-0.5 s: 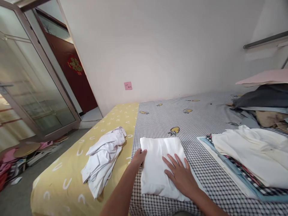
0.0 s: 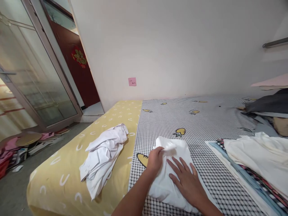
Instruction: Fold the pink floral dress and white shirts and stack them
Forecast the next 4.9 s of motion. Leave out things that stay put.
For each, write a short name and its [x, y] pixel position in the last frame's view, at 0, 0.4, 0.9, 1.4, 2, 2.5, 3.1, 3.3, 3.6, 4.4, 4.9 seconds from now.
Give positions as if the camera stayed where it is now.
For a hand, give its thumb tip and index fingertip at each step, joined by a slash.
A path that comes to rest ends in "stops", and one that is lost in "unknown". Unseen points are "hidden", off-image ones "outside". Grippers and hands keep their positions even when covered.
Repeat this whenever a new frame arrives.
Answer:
folded white shirt: [175, 175] [171, 173] [171, 172] [169, 171] [167, 171] [169, 170] [168, 168] [168, 168] [166, 169] [169, 171] [170, 167]
left hand: [161, 151]/[165, 151] [158, 157]/[160, 160] [157, 150]/[154, 151] [152, 140]/[148, 138] [150, 140]/[150, 141] [160, 156]/[160, 148] [155, 164]/[154, 155] [154, 164]/[154, 158] [169, 174]/[170, 161] [168, 175]/[169, 162] [170, 175]/[168, 161]

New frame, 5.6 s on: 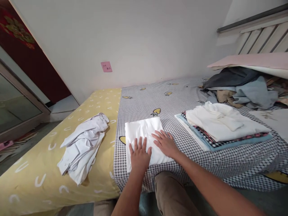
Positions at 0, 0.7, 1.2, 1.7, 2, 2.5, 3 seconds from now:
right hand: [155, 141]/[152, 134] [150, 137]/[148, 127] unknown

